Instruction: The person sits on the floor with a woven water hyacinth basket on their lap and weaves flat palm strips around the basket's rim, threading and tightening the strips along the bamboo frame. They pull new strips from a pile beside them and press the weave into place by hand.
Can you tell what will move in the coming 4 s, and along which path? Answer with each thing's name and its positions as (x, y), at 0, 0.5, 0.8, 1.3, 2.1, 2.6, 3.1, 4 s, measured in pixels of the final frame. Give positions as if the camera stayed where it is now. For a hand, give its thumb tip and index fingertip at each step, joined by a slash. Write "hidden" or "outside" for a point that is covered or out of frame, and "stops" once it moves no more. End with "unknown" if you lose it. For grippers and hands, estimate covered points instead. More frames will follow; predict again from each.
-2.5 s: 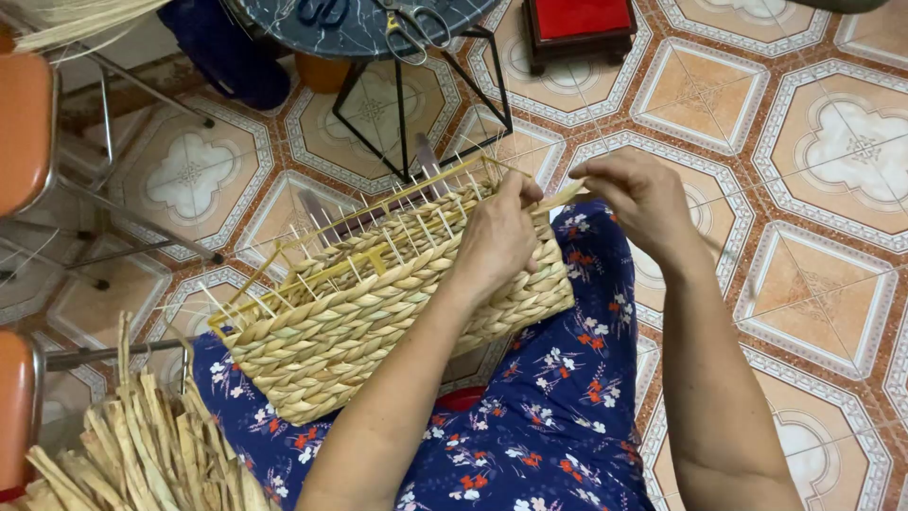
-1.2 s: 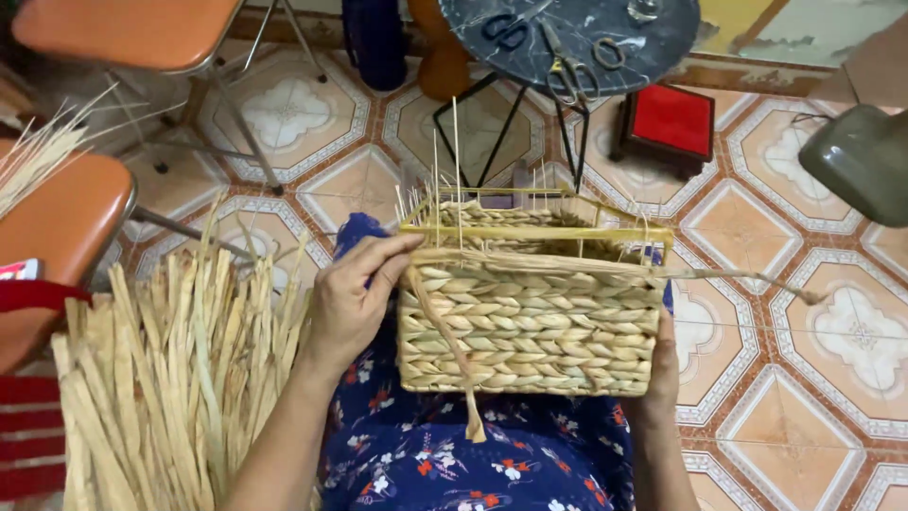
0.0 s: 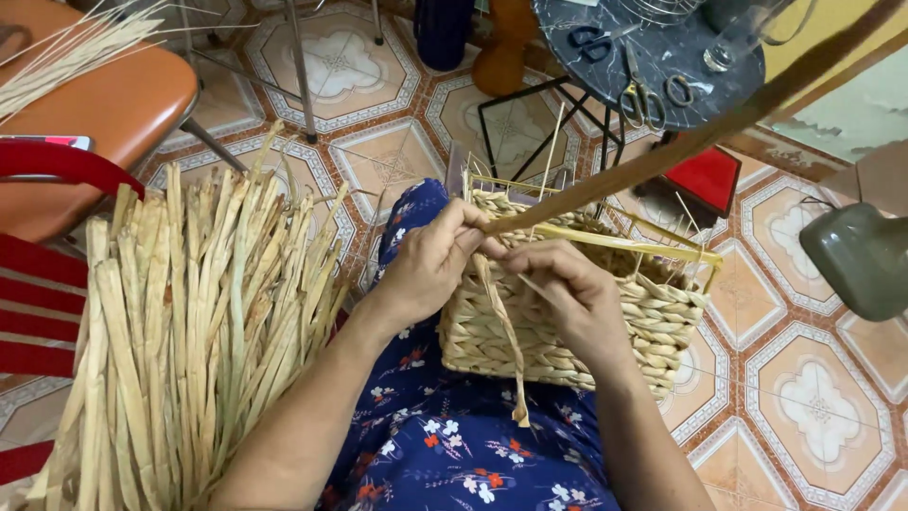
woven water hyacinth basket: (570, 301) (564, 302) (561, 296) (565, 299) (559, 299) (565, 300) (544, 300) (553, 300)
tan palm strip with curled tip: (681, 146) (679, 281) (676, 322) (680, 364) (558, 340) (557, 322) (536, 312) (539, 311)
left hand: (481, 229)/(484, 227) (500, 250)/(511, 228) (482, 235)/(489, 233) (508, 268)/(516, 253) (509, 263)/(513, 256) (497, 249)/(509, 239) (478, 281)/(471, 262) (263, 328)/(266, 317)
right hand: (535, 274)/(516, 261) (583, 264)/(568, 250) (587, 293)/(568, 285) (578, 284)/(567, 261) (564, 278)/(559, 246) (575, 281)/(591, 273) (593, 294)/(602, 291) (530, 361)/(514, 323)

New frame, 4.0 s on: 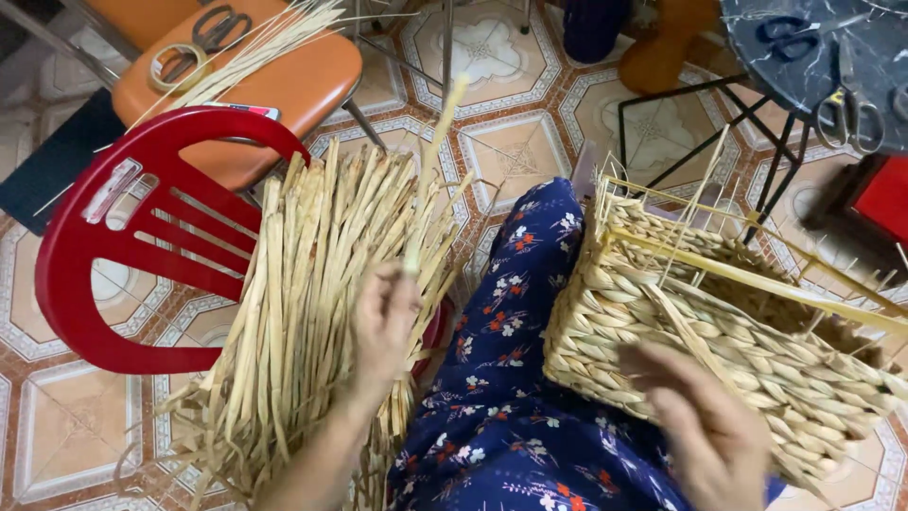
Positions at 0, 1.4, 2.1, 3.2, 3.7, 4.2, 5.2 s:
woven water hyacinth basket: (717, 334) (761, 345) (760, 337) (770, 338) (681, 285) (681, 277) (741, 328)
long pale greenish palm strip: (421, 220) (811, 382) (893, 389) outside hidden hidden (806, 390)
tan palm strip with curled tip: (695, 341) (773, 384) hidden (684, 188) hidden hidden (869, 253)
left hand: (411, 285)/(415, 276) (704, 288)/(701, 270) (683, 308)/(689, 296) (704, 341)/(702, 319) (731, 314)/(719, 297) (732, 304)/(727, 276) (762, 301)/(763, 273)
right hand: (672, 391)/(661, 345) (830, 401)/(842, 377) (695, 297)/(715, 285) (735, 297)/(725, 270) unknown

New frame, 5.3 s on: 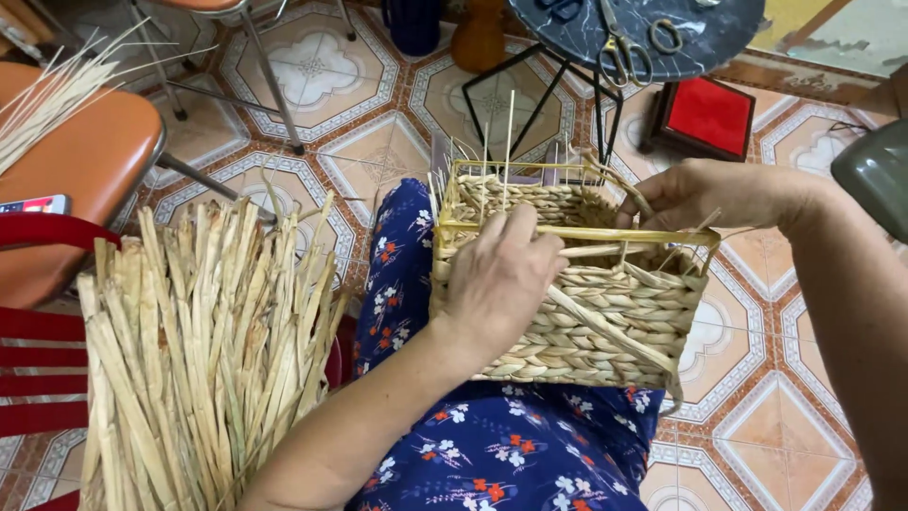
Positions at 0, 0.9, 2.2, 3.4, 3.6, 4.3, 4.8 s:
woven water hyacinth basket: (567, 284) (567, 287) (559, 281) (567, 287) (568, 284) (552, 303) (546, 303)
long pale greenish palm strip: (613, 335) (584, 232) hidden (758, 254) (759, 267) hidden hidden
tan palm strip with curled tip: (631, 193) hidden (555, 355) (544, 372) stops
left hand: (560, 265)/(546, 249) (519, 243)/(511, 227) (497, 247)/(492, 233) (490, 251)/(477, 236) (496, 253)/(484, 233) (511, 268)/(503, 254) (511, 265)/(494, 241)
right hand: (632, 237)/(618, 231) (541, 294)/(559, 274) (520, 235)/(533, 215) (494, 185)/(487, 201) (490, 179)/(480, 201) (499, 171)/(486, 171) (491, 177)/(480, 180)

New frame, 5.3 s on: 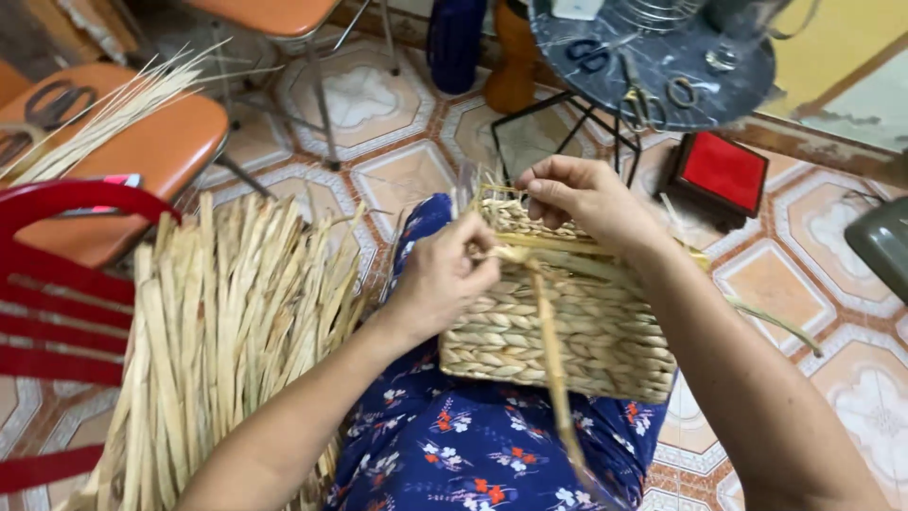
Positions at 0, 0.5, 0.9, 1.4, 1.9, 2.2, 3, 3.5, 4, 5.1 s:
long pale greenish palm strip: (624, 277) (650, 290) (621, 280) (488, 278) (441, 305) (416, 311) (326, 321) (306, 321) (302, 321) (292, 346)
tan palm strip with curled tip: (556, 376) (556, 376) (556, 376) (556, 376) (556, 376) (556, 376) (556, 376) (515, 363) (408, 181) (404, 243)
left hand: (496, 264)/(491, 253) (499, 271)/(497, 249) (478, 290)/(476, 280) (464, 300)/(447, 290) (429, 327)/(410, 317) (411, 325)/(395, 341) (290, 349)/(302, 318) (516, 278)/(518, 245) (479, 258)/(491, 239) (470, 295)/(474, 249)
right hand: (535, 185)/(524, 188) (573, 215)/(570, 209) (570, 219)/(566, 216) (569, 221)/(564, 213) (569, 221)/(567, 212) (568, 225)/(567, 218) (601, 211)/(597, 196) (532, 282)/(527, 261) (511, 242)/(515, 232) (536, 231)/(527, 229)

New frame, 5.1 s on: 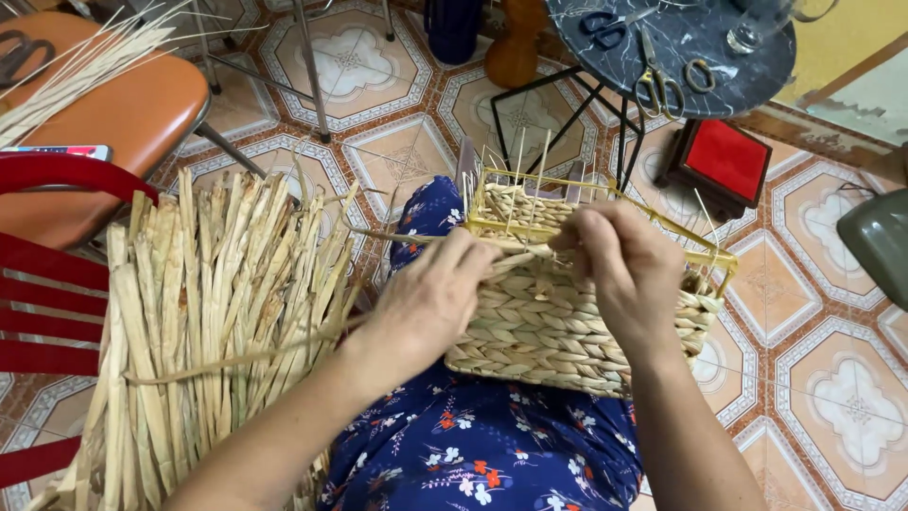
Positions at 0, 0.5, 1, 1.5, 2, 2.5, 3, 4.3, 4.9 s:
long pale greenish palm strip: (298, 345) (346, 140) (377, 107) (337, 232) (357, 216) (345, 247) (390, 300) (425, 329) (425, 329)
tan palm strip with curled tip: (426, 238) (432, 263) (438, 287) (444, 310) (444, 246) (443, 175) (448, 178) (476, 234) (455, 235)
left hand: (490, 292)/(498, 245) (488, 264)/(475, 245) (522, 259)/(524, 250) (467, 251)/(447, 242) (461, 274)/(481, 243) (483, 267)/(462, 243) (478, 235)/(493, 225) (471, 238)/(475, 228) (450, 234)/(451, 230)
right hand: (565, 226)/(554, 224) (519, 241)/(529, 228) (535, 232)/(532, 220) (517, 236)/(523, 231) (518, 249)/(516, 231) (501, 242)/(509, 222) (531, 271)/(502, 231) (625, 260)/(611, 249) (621, 256)/(609, 250)

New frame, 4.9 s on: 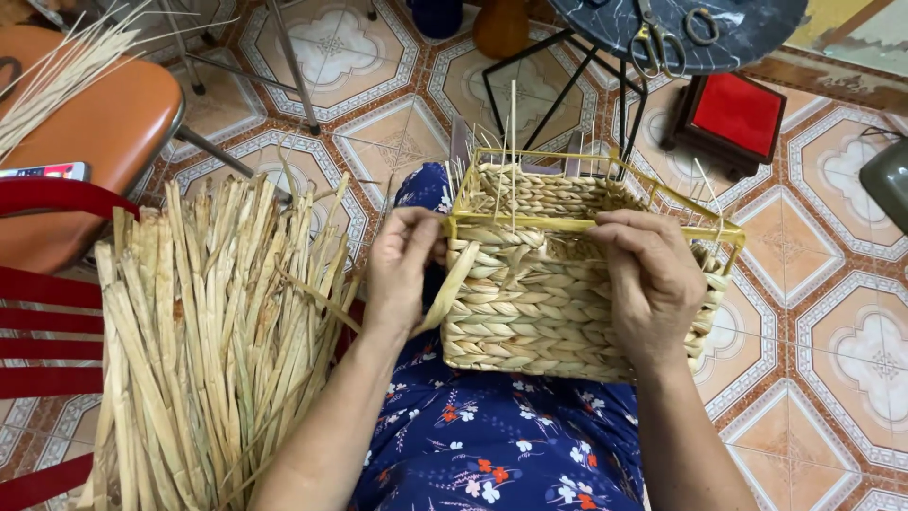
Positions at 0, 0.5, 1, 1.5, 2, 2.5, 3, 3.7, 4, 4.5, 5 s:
woven water hyacinth basket: (585, 277) (579, 280) (587, 286) (590, 286) (610, 282) (669, 286) (545, 281) (535, 263) (558, 257) (555, 261) (563, 258)
long pale greenish palm strip: (418, 326) (418, 326) (418, 326) (437, 284) (547, 275) (651, 267) (632, 336) (696, 287) (689, 263) (700, 259) (641, 240)
tan palm strip with curled tip: (443, 227) (402, 231) (387, 236) (387, 236) (460, 231) hidden hidden hidden hidden hidden (677, 302)
left hand: (439, 225)/(441, 221) (375, 219)/(388, 209) (280, 244)/(256, 222) (463, 291)/(441, 285) (473, 246)/(465, 249) (441, 159)/(439, 142) (413, 231)/(410, 218) (643, 313)/(638, 280) (626, 263)/(624, 267) (686, 258)/(701, 248) (662, 265)/(662, 247)
right hand: (615, 234)/(602, 228) (591, 250)/(580, 230) (485, 225)/(461, 165) (486, 241)/(457, 185) (473, 255)/(491, 207) outside (719, 286)/(724, 276) (723, 264)/(712, 248) (714, 278)/(716, 255) (713, 266)/(707, 256) (697, 269)/(691, 257)

